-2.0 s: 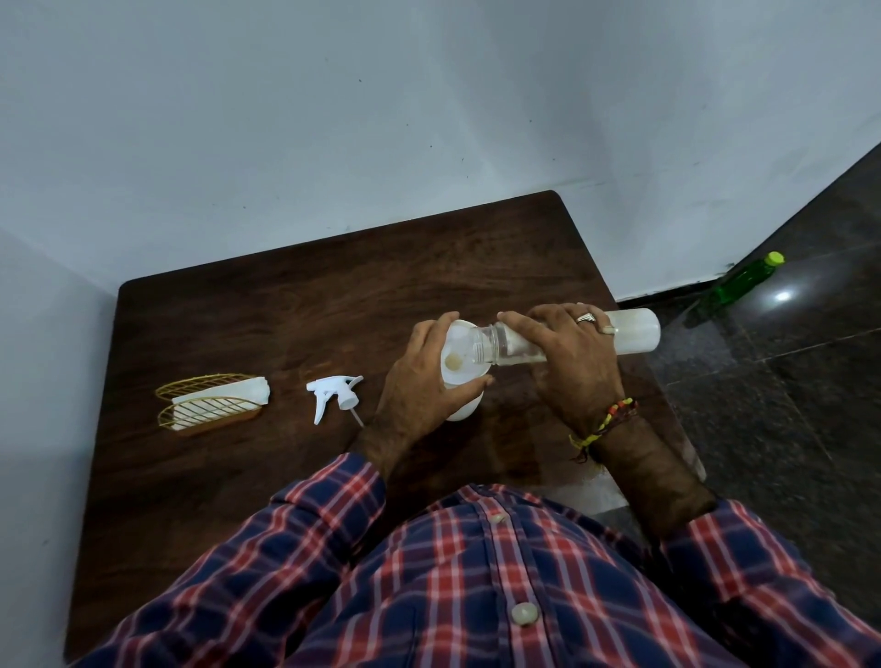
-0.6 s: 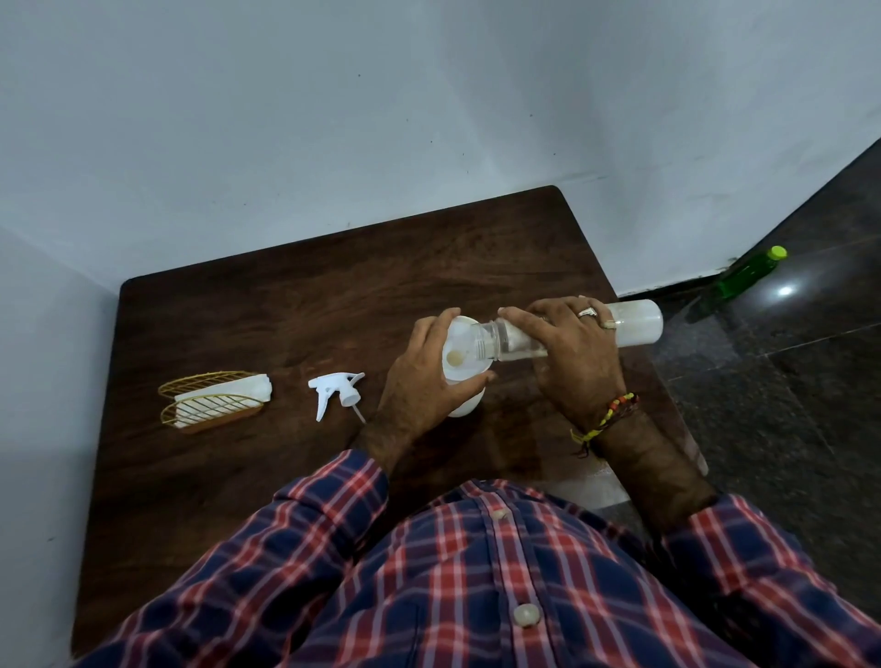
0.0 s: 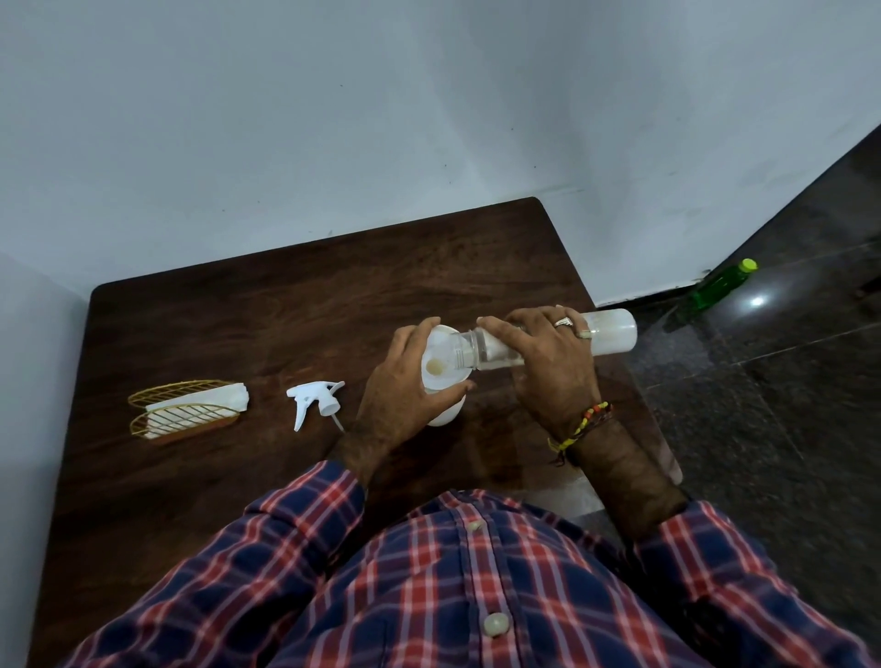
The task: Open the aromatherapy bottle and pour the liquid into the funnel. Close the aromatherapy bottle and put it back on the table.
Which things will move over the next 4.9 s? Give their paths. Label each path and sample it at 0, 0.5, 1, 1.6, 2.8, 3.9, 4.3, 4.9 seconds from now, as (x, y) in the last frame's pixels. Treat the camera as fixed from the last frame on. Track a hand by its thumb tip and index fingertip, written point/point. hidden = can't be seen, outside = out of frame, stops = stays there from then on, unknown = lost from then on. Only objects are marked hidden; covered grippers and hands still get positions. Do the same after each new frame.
clear aromatherapy bottle: (546, 340) (547, 339) (547, 339) (526, 360) (441, 425) (382, 434) (349, 456) (326, 459)
purple bottle cap: hidden hidden hidden hidden (356, 417) (292, 408) (184, 414) (193, 432)
left hand: (471, 381)/(436, 316) (471, 382)/(435, 317) (471, 382)/(435, 317) (473, 382)/(432, 315) (324, 424)/(321, 415) (335, 392)/(323, 369) (241, 388)/(245, 364) (265, 414)/(244, 363)
right hand: (517, 359)/(491, 317) (516, 361)/(491, 318) (516, 359)/(490, 316) (494, 373)/(494, 319) (408, 430)/(436, 380) (355, 444)/(377, 389) (310, 470)/(332, 411) (280, 459)/(281, 402)

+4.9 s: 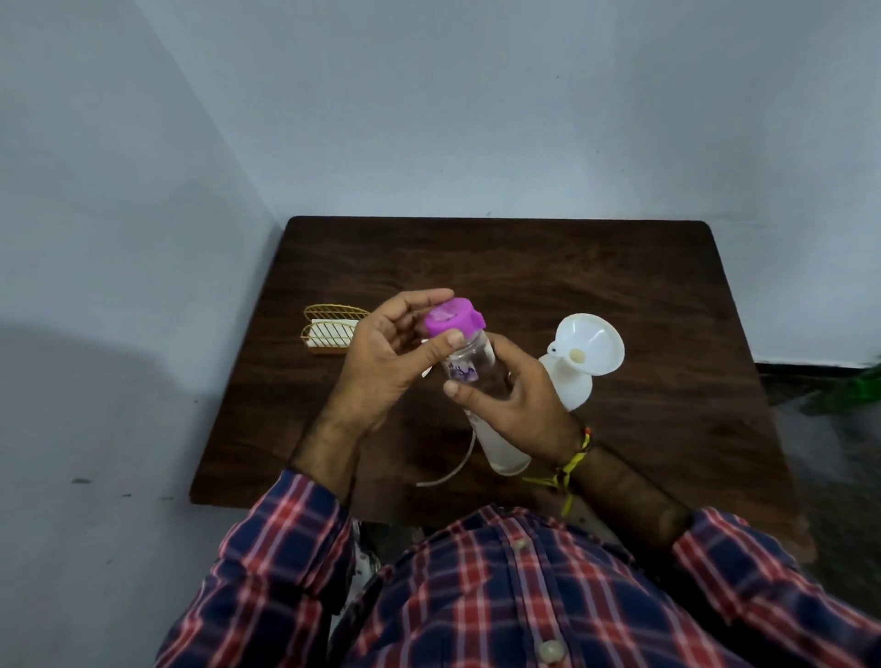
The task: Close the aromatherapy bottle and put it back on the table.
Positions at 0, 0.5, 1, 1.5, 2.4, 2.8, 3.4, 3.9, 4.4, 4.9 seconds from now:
clear aromatherapy bottle: (485, 395) (485, 386) (477, 367) (472, 351) (443, 353) (413, 351) (422, 343) (406, 277) (369, 210) (363, 207)
purple bottle cap: (453, 320) (445, 304) (443, 282) (433, 259) (388, 282) (356, 279) (388, 273) (382, 220) (359, 168) (352, 167)
left hand: (461, 337)/(448, 293) (435, 303)/(446, 289) (432, 283)/(441, 266) (441, 281)/(431, 260) (418, 290)/(410, 267) (382, 299)/(376, 279) (366, 320)/(367, 322) (406, 396)/(306, 380) stops
right hand: (450, 382)/(458, 336) (455, 368)/(470, 325) (440, 350)/(463, 307) (434, 332)/(459, 294) (410, 344)/(424, 305) (391, 342)/(398, 303) (400, 329)/(415, 306) (391, 271)/(413, 249) (360, 211)/(383, 195) (353, 206)/(380, 189)

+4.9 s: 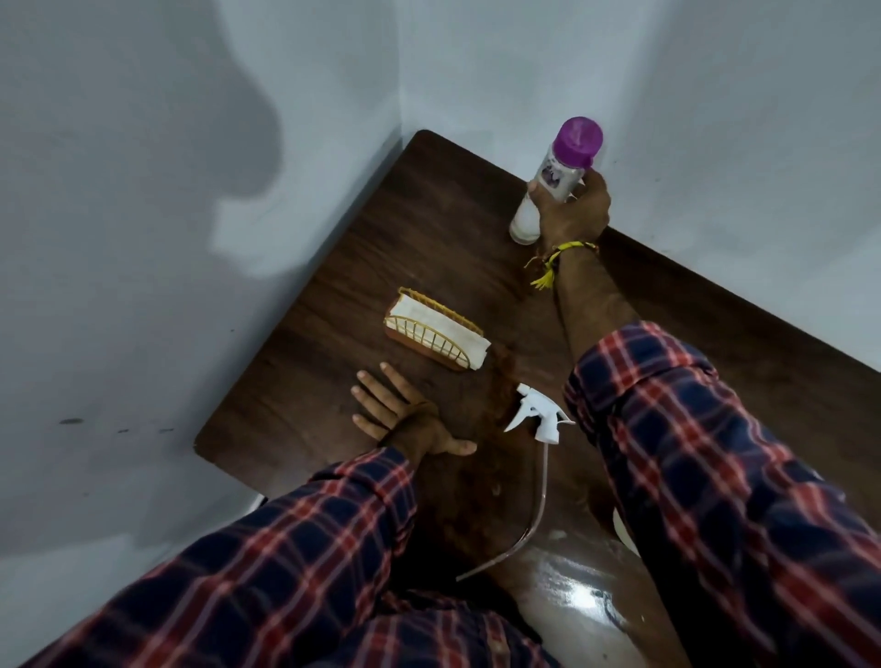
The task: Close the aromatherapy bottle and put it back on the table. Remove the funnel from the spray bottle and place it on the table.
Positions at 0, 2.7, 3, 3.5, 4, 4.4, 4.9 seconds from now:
white plastic funnel: hidden (826, 553) (721, 411) (628, 315) (585, 266) (592, 271) (601, 278)
left hand: (480, 446)/(374, 368) (827, 609)/(810, 483) (737, 443)/(687, 373) (654, 351)/(624, 290) (613, 288)/(620, 267) (609, 300)/(647, 259) (513, 424)/(520, 398)
right hand: (531, 181)/(573, 171) (576, 504)/(585, 495) (568, 475)/(591, 459) (591, 446)/(600, 425) (598, 438)/(593, 425) (593, 445)/(590, 425) (560, 420)/(593, 413)

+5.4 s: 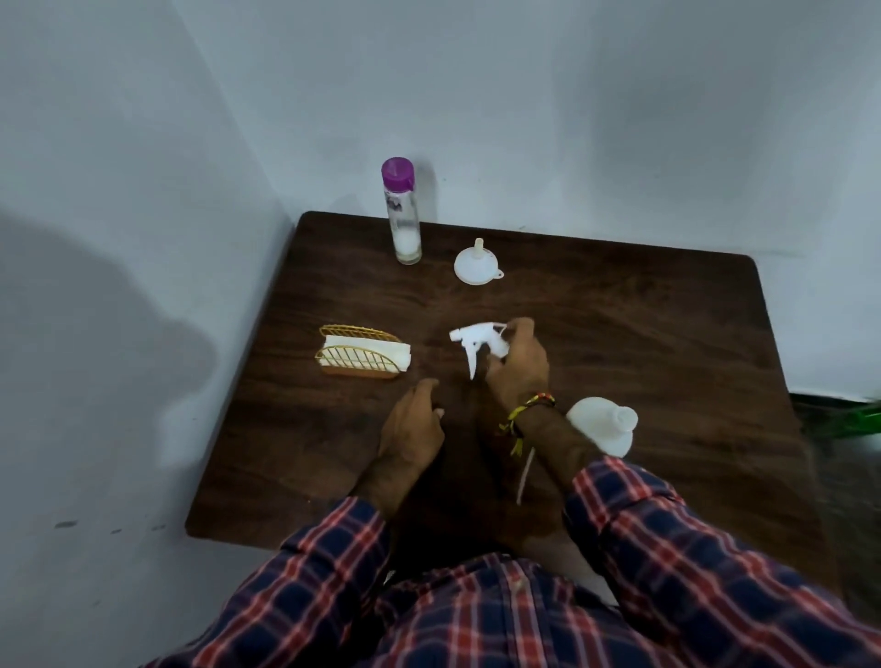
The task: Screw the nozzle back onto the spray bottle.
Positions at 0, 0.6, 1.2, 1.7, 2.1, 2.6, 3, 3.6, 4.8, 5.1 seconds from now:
white trigger spray nozzle with tube: (480, 340) (766, 265) outside outside (805, 351) (629, 413) (626, 407) (624, 415) (611, 404) (613, 404)
white spray bottle body: (600, 427) (600, 427) (600, 427) (600, 427) (597, 433) (591, 442) (593, 442) (590, 445) (584, 440) (579, 438)
left hand: (439, 407)/(434, 377) (600, 385)/(596, 345) (643, 392)/(651, 373) (641, 387)/(646, 360) (639, 427)/(620, 384) (622, 436)/(618, 410) (625, 435)/(615, 411) (619, 431)/(612, 409) (613, 445)/(596, 414) (607, 451)/(601, 414)
right hand: (489, 355)/(506, 332) (735, 286)/(743, 259) outside/(843, 286) outside/(858, 288) (801, 366)/(789, 334) (640, 429)/(634, 408) (634, 426)/(630, 407) (628, 430)/(627, 408) (616, 426)/(635, 411) (613, 428)/(629, 418)

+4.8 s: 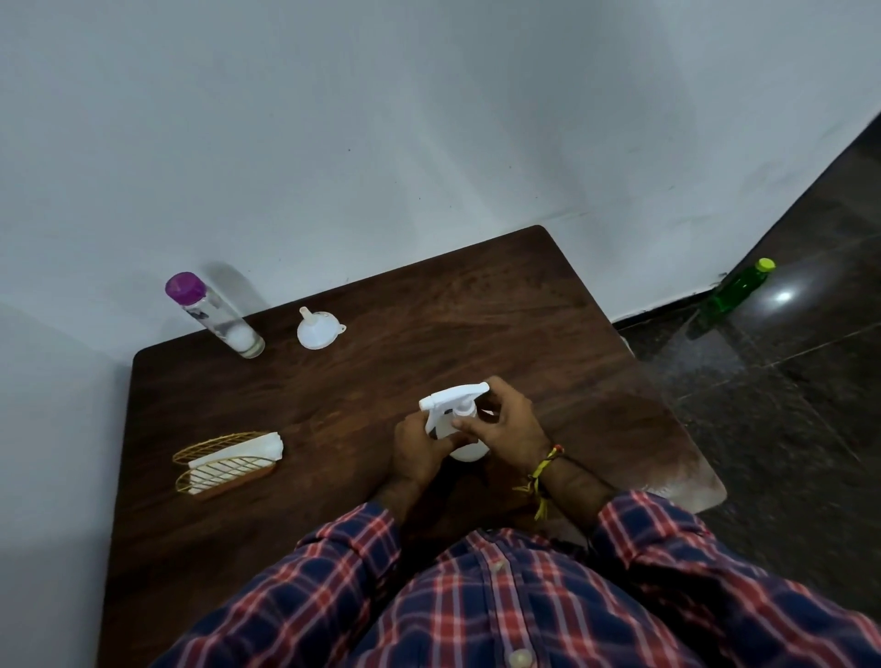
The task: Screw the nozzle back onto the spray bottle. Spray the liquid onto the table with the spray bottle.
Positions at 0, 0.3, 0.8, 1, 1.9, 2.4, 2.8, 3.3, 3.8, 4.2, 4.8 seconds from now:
white trigger spray nozzle with tube: (453, 401) (455, 400) (454, 406) (451, 399) (459, 396) (488, 385) (438, 400) (393, 405) (403, 460) (453, 377) (499, 425)
white spray bottle body: (465, 439) (463, 440) (469, 441) (467, 437) (475, 432) (495, 462) (476, 489) (453, 499) (486, 526) (514, 476) (584, 489)
left hand: (470, 435)/(451, 414) (470, 442)/(458, 411) (481, 472)/(458, 416) (494, 451)/(459, 419) (486, 465)/(472, 424) (447, 489)/(424, 446) (380, 529)/(342, 479) (373, 539)/(344, 478) (365, 526)/(344, 477) (389, 511)/(361, 489) (402, 522)/(373, 486)
right hand: (453, 420)/(466, 398) (452, 423)/(463, 407) (458, 426)/(456, 405) (449, 418)/(459, 403) (456, 414)/(466, 392) (464, 392)/(457, 383) (416, 418)/(413, 404) (363, 415)/(370, 402) (384, 479)/(396, 463) (427, 390)/(433, 374) (481, 445)/(493, 430)

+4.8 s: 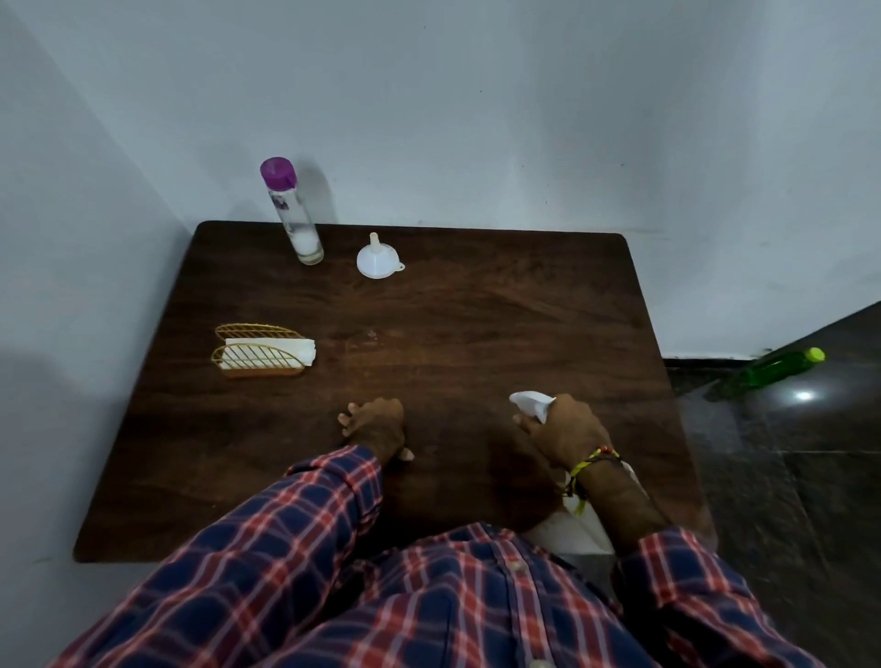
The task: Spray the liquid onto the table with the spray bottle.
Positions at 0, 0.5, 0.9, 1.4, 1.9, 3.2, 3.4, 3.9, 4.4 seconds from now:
white trigger spray nozzle with tube: (534, 405) (486, 385) (505, 363) (490, 416) (498, 393) (544, 283) (543, 255) (524, 193) (529, 195)
white spray bottle body: (602, 489) (546, 479) (543, 469) (590, 482) (549, 484) (542, 358) (530, 301) (516, 232) (517, 232)
left hand: (408, 461)/(389, 420) (409, 457)/(386, 423) (409, 456)/(388, 422) (410, 453)/(390, 420) (411, 453)/(390, 422) (451, 391)/(431, 353) (452, 394)/(429, 354) (447, 394)/(411, 339) (444, 398)/(413, 345)
right hand: (513, 416)/(525, 408) (465, 399)/(465, 379) (483, 365)/(493, 357) (466, 429)/(481, 421) (472, 403)/(486, 387) (521, 298)/(540, 294) (519, 264)/(528, 261) (506, 203)/(525, 197) (525, 208)/(530, 197)

